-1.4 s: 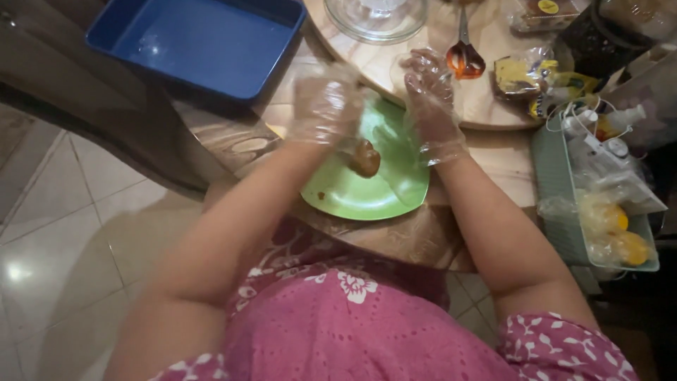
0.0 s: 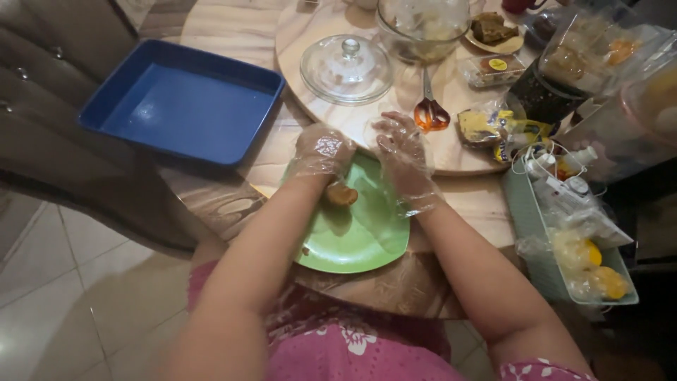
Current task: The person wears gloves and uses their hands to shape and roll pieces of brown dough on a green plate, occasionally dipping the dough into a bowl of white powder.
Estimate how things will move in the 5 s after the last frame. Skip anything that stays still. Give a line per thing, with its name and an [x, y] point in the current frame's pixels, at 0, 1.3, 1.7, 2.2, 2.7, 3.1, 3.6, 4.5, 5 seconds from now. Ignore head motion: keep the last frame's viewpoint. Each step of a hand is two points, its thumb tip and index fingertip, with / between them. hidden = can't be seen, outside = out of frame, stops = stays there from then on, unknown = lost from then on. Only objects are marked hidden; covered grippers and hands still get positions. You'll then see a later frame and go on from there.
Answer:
brown dough piece: [338, 193] [323, 184] [323, 189] [328, 192] [327, 194] [329, 197] [325, 192] stops
left hand: [348, 142]/[339, 152] [324, 134]/[326, 129] [330, 127]/[331, 133] [340, 137]/[339, 141] [334, 132]/[334, 140] [335, 134]/[337, 141] [336, 132]/[333, 137] stops
right hand: [372, 144]/[371, 138] [318, 181]/[321, 164] [316, 186]/[313, 164] [319, 193]/[317, 163] [323, 204]/[313, 160] [326, 209]/[311, 162] [328, 211]/[308, 168] [340, 214]/[317, 167] [335, 220]/[307, 163]

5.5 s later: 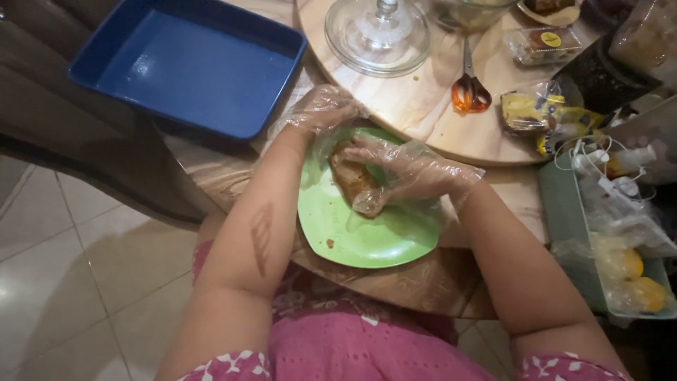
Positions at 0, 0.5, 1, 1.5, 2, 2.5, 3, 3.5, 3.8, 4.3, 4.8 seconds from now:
left hand: [363, 121]/[358, 117] [364, 112]/[359, 109] [355, 116]/[357, 107] [351, 119]/[342, 116] [342, 109]/[343, 108] [355, 102]/[352, 112] [354, 106]/[349, 115] [359, 96]/[355, 101] [359, 99]/[354, 103] [352, 108]/[349, 107] [350, 103]/[349, 107]
right hand: [370, 209]/[341, 151] [371, 196]/[342, 149] [371, 196]/[340, 143] [351, 185]/[338, 145] [369, 176]/[373, 182] [366, 163]/[370, 169] [359, 174]/[356, 163] [337, 200]/[330, 143] [343, 192]/[341, 152] [342, 188]/[349, 171] [341, 178]/[360, 187]

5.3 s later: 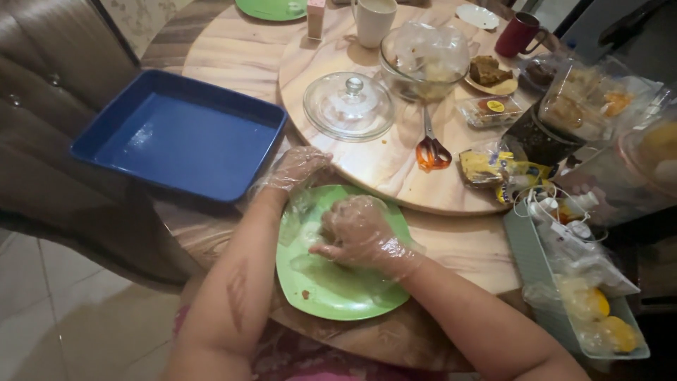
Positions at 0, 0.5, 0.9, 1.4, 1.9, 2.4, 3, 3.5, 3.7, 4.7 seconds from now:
brown dough piece: [333, 233] [342, 252] [340, 247] [339, 251] [339, 252] [334, 250] [341, 222] [345, 228] [338, 246] [344, 250]
right hand: [310, 245]/[334, 234] [343, 280]/[320, 230] [347, 273]/[329, 233] [339, 262]/[336, 247] [336, 265]/[328, 238] [333, 252]/[322, 241] [349, 230]/[324, 215] [337, 235]/[344, 231] [335, 248]/[333, 242] [332, 243]/[345, 252]

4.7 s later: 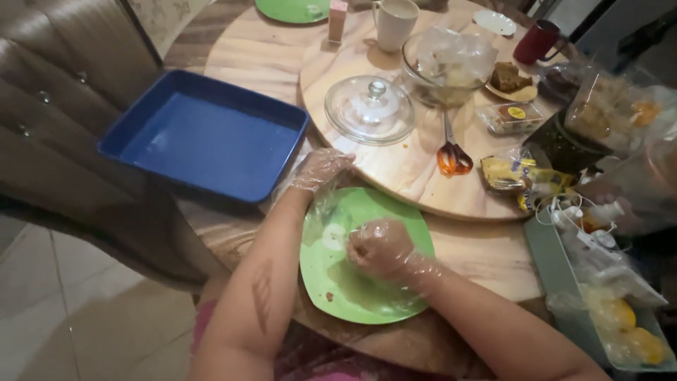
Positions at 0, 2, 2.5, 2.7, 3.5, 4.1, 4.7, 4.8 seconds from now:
brown dough piece: [360, 253] [374, 253] [380, 249] [381, 248] [371, 232] [368, 237] [369, 245] [372, 247]
left hand: [354, 167]/[350, 168] [354, 162]/[346, 180] [397, 252]/[383, 239] [398, 254]/[382, 244] [394, 191]/[387, 203] [383, 209]/[388, 208] [386, 240]/[373, 233] [392, 243]/[377, 236]
right hand: [349, 245]/[361, 255] [435, 188]/[405, 177] [429, 196]/[405, 187] [430, 196]/[406, 192] [405, 200]/[392, 200] [405, 197]/[389, 198] [405, 194]/[389, 195] [405, 201]/[388, 203]

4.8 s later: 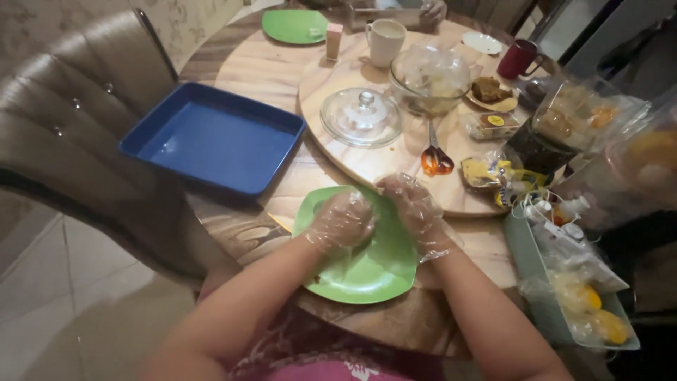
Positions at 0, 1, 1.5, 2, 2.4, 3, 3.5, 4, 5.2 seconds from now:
brown dough piece: [357, 228] [357, 219] [356, 223] [355, 223] [354, 223] [351, 222] [343, 210] stops
left hand: [376, 226]/[363, 220] [377, 221]/[363, 225] [374, 219]/[358, 221] [381, 224]/[368, 223] [373, 215]/[359, 216] [375, 208]/[356, 213] [295, 142]/[318, 168] [330, 160]/[328, 179] [337, 165]/[328, 178]
right hand: [382, 182]/[369, 185] [378, 178]/[370, 185] [378, 181]/[371, 186] [375, 181]/[370, 185] [374, 187]/[368, 191] [374, 176]/[369, 185] [379, 184]/[370, 189] [324, 263]/[322, 253] [344, 208]/[348, 204]

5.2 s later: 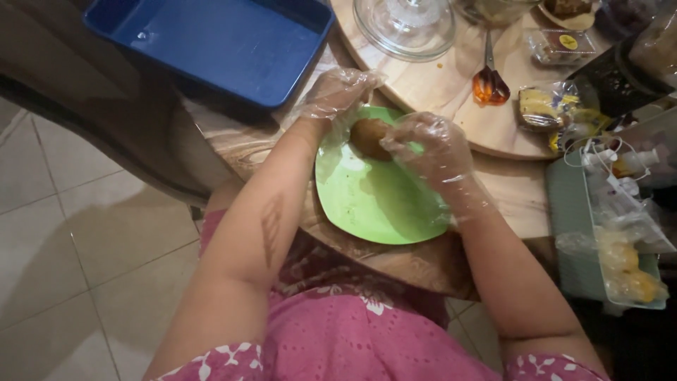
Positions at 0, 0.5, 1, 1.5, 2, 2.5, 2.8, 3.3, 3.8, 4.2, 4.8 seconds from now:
brown dough piece: [373, 139] [373, 137] [374, 137] [376, 142] [384, 146] [389, 149] [388, 148] [389, 148] [389, 140] [385, 139] [380, 147]
left hand: [382, 80]/[368, 96] [379, 75]/[371, 92] [384, 75]/[371, 98] [376, 81]/[366, 101] [406, 146]/[395, 137] [418, 132]/[401, 140] [412, 139]/[397, 147] [412, 150]/[392, 156] [416, 140]/[410, 129] [414, 135]/[398, 139] [412, 148]/[413, 136]
right hand: [386, 137]/[391, 132] [370, 133]/[381, 128] [392, 131]/[388, 138] [439, 113]/[426, 103] [437, 100]/[429, 94] [433, 104]/[426, 98] stops

